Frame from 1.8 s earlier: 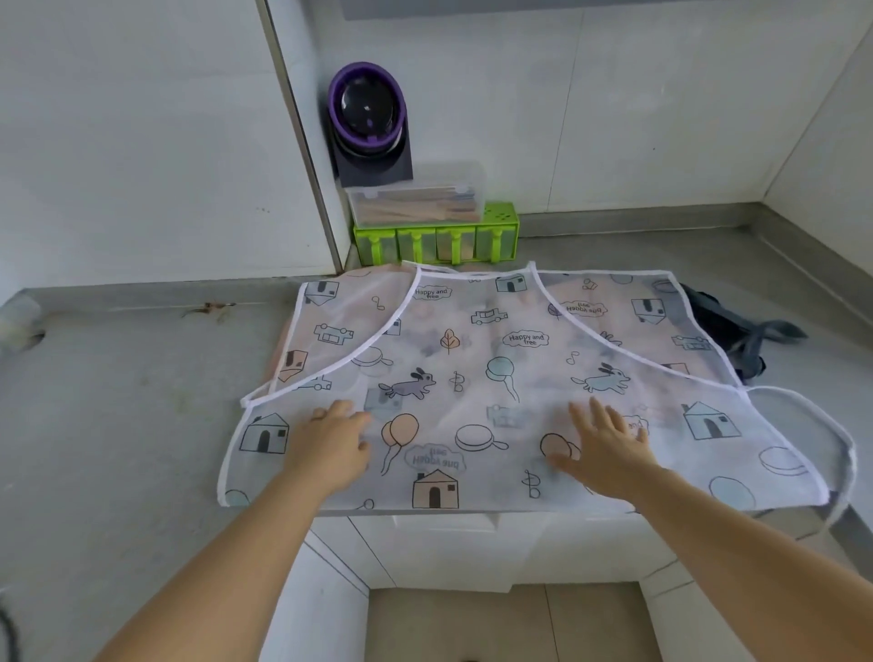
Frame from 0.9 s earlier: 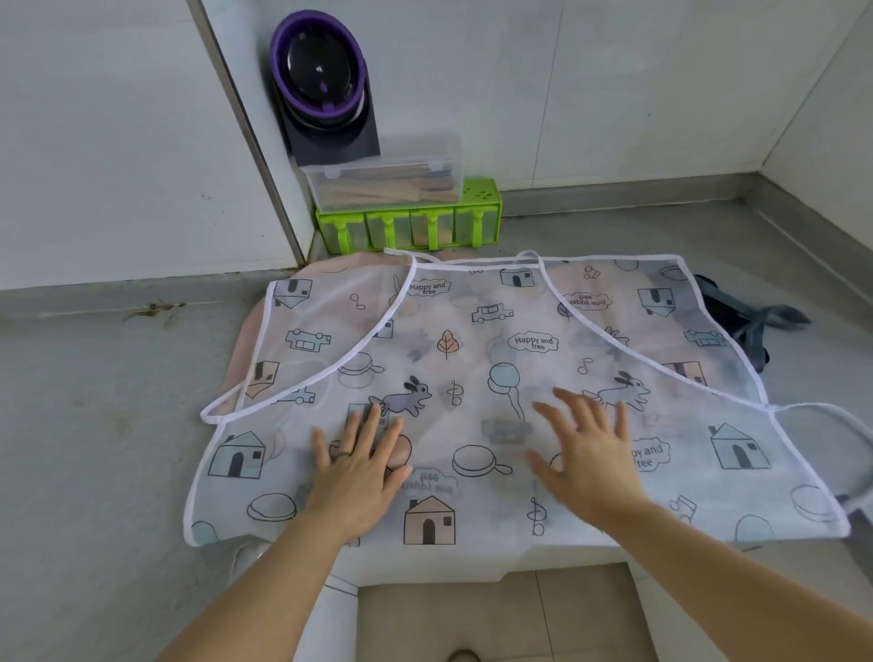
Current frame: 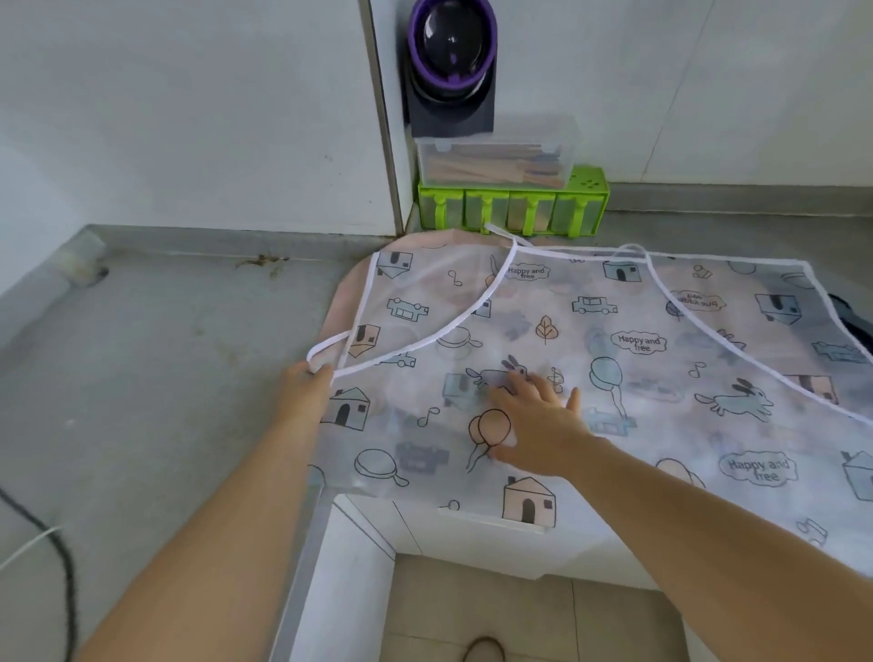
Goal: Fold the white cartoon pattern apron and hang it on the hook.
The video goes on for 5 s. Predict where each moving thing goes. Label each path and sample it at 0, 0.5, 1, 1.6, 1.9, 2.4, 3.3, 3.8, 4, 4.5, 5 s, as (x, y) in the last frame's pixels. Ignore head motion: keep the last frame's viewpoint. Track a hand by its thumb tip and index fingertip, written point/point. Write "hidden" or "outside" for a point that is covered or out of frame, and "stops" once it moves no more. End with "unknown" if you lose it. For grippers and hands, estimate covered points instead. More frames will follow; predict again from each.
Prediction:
white cartoon pattern apron: (593, 393) (567, 384) (588, 390) (598, 399) (596, 398) (591, 420) (578, 380) (573, 368) stops
left hand: (322, 372)/(328, 384) (248, 268)/(227, 236) (374, 367)/(371, 338) (450, 501)/(476, 434) (434, 463)/(435, 483) (424, 412)/(417, 414) (472, 293)/(460, 308) (472, 281)/(471, 277) (467, 300)/(477, 282) (554, 370)/(539, 353) (558, 367)/(549, 338)
right hand: (486, 447)/(486, 385) (492, 450)/(490, 399) (487, 455)/(488, 386) (716, 567)/(662, 476) (758, 526)/(701, 470) (746, 433)/(725, 420) (688, 327)/(693, 335) (694, 310)/(702, 324) (687, 308)/(694, 324) (669, 304)/(689, 287) (674, 339)/(705, 316)

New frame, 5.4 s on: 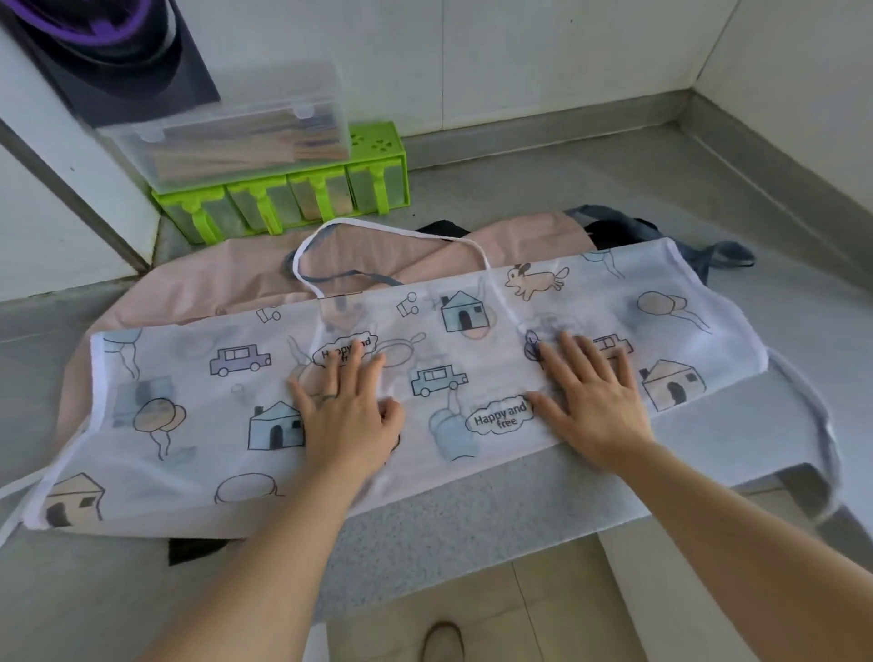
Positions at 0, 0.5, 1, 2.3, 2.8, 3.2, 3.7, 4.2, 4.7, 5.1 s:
white cartoon pattern apron: (416, 385) (414, 388) (420, 391) (425, 369) (413, 457) (409, 446) (402, 433) (399, 433) (393, 446) (381, 446)
left hand: (387, 392)/(382, 351) (386, 391)/(383, 350) (118, 494)/(78, 463) (308, 465)/(329, 402) (277, 516)/(275, 511) (265, 449)/(252, 465) (259, 428)/(257, 443) (224, 432)/(219, 446) (153, 470)/(138, 487) (253, 464)/(264, 433)
right hand: (534, 390)/(542, 335) (486, 398)/(499, 331) (374, 445)/(373, 384) (485, 466)/(445, 403) (520, 434)/(498, 393) (496, 386)/(490, 368) (479, 352)/(492, 352) (480, 349)/(490, 347) (388, 416)/(382, 384) (382, 424)/(371, 374)

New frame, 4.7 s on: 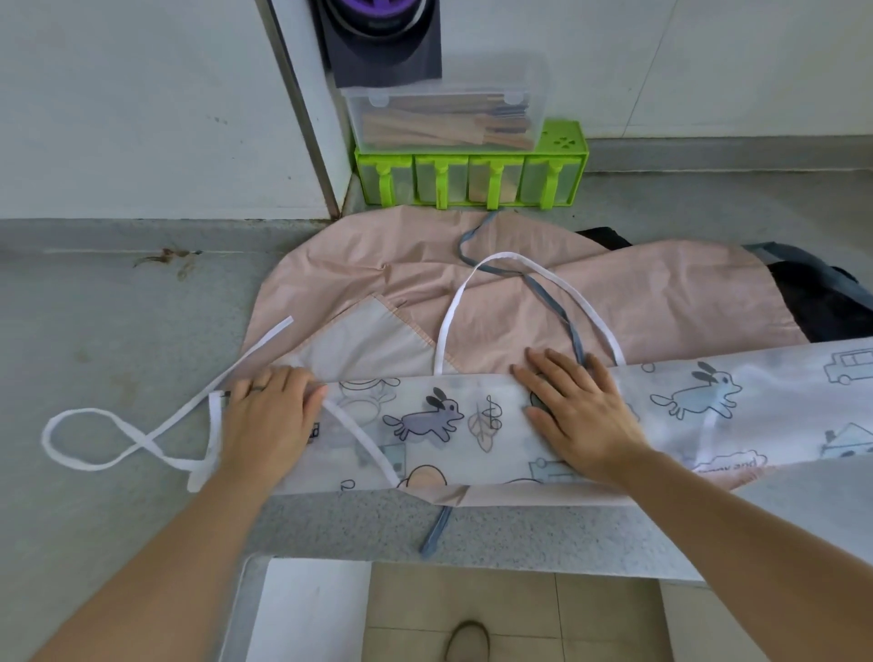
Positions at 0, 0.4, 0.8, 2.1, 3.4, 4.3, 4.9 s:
white cartoon pattern apron: (525, 430) (519, 426) (532, 432) (548, 437) (505, 433) (486, 428) (497, 424)
left hand: (317, 387)/(298, 398) (403, 407)/(416, 382) (483, 447)/(479, 413) (445, 412)/(427, 416) (353, 440)/(344, 425) (204, 371)/(207, 399) (364, 387)/(383, 359)
right hand: (530, 400)/(520, 370) (526, 405)/(516, 357) (628, 386)/(678, 359) (630, 421)/(616, 424) (480, 411)/(498, 405) (481, 410)/(501, 404) (473, 410)/(495, 402)

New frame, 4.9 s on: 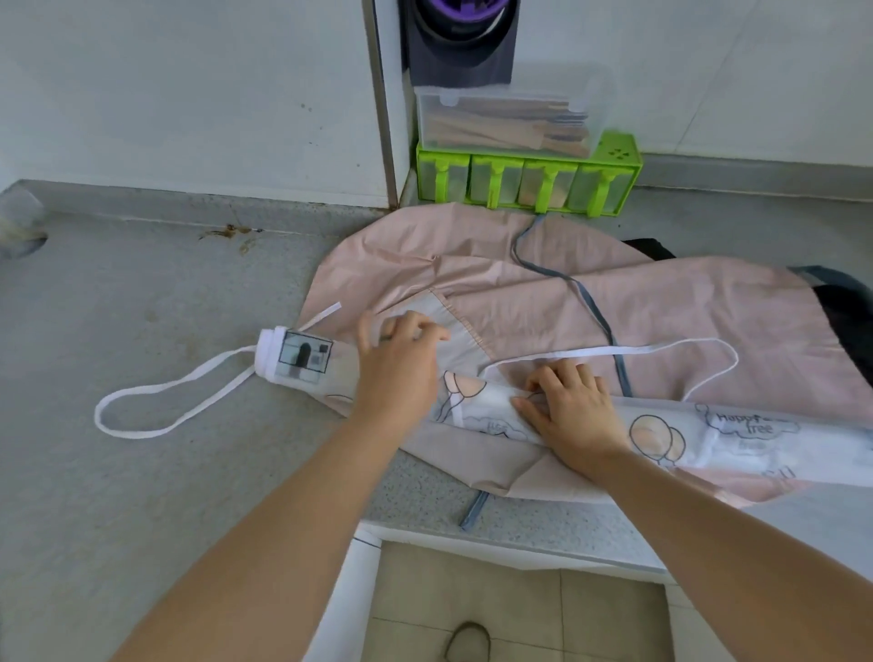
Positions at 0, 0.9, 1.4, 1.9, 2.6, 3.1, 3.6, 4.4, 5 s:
white cartoon pattern apron: (539, 412) (576, 420) (573, 416) (576, 416) (610, 364) outside hidden hidden hidden
left hand: (414, 365)/(434, 341) (566, 394)/(547, 397) (564, 392)/(546, 402) (572, 384)/(565, 401) (565, 362)/(601, 306) outside unknown
right hand: (516, 397)/(535, 393) (673, 405)/(687, 426) (574, 423)/(595, 409) (597, 432)/(593, 428) (626, 369)/(609, 360) outside unknown

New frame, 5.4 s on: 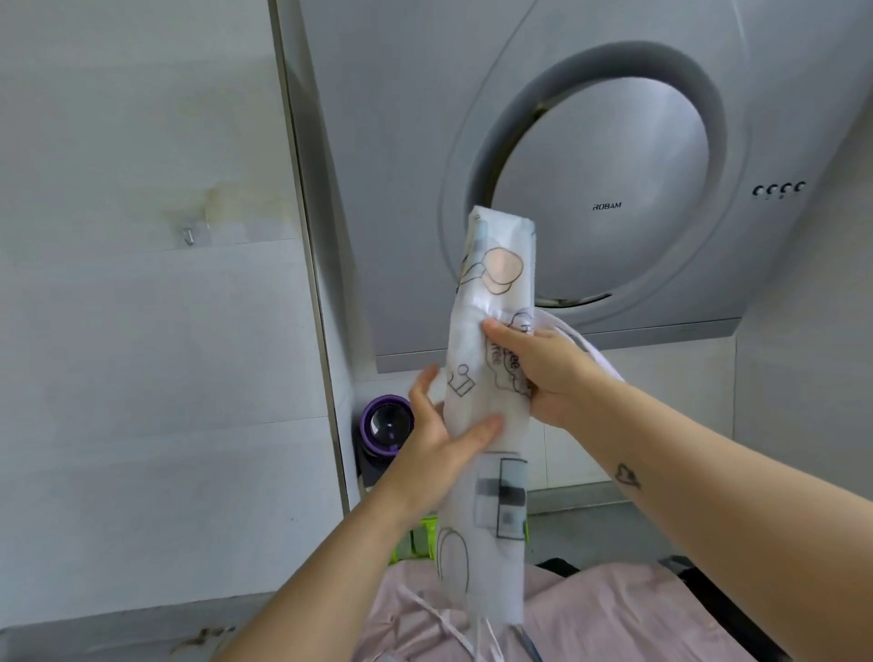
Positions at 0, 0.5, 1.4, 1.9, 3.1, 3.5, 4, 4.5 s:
white cartoon pattern apron: (488, 416) (498, 405) (486, 471) (491, 454) (405, 310) (419, 322) (448, 373) (437, 335)
left hand: (506, 414)/(451, 361) (495, 445)/(493, 389) (479, 460)/(508, 464) (488, 445)/(510, 443) (422, 347)/(429, 321) (415, 357)/(411, 341) (441, 405)/(451, 381) (440, 378)/(458, 356)
right hand: (478, 324)/(470, 334) (488, 371)/(483, 364) (504, 407)/(484, 387) (505, 387)/(496, 385) (463, 352)/(434, 361) (431, 426)/(452, 460) (469, 257)/(449, 287) (468, 331)/(440, 357)

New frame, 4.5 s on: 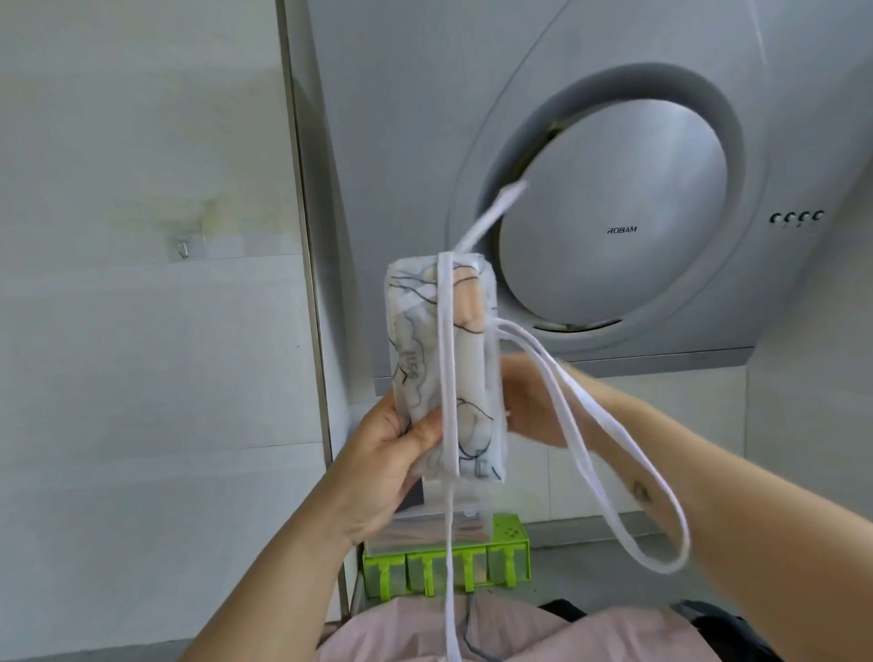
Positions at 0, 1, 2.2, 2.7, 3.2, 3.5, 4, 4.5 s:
white cartoon pattern apron: (445, 366) (394, 382) (481, 447) (495, 416) (492, 419) (476, 416) (484, 402) (485, 437)
left hand: (449, 416)/(468, 391) (397, 406)/(391, 394) (464, 491)/(479, 464) (466, 438)/(471, 453) (446, 441)/(455, 412) (439, 427)/(445, 426) (446, 414)/(453, 418) (453, 457)/(459, 447)
right hand: (477, 361)/(446, 389) (437, 483)/(435, 474) (475, 422)/(461, 412) (494, 382)/(494, 383) (518, 381)/(506, 376) (514, 394)/(522, 398) (443, 494)/(443, 523) (488, 479)/(490, 497)

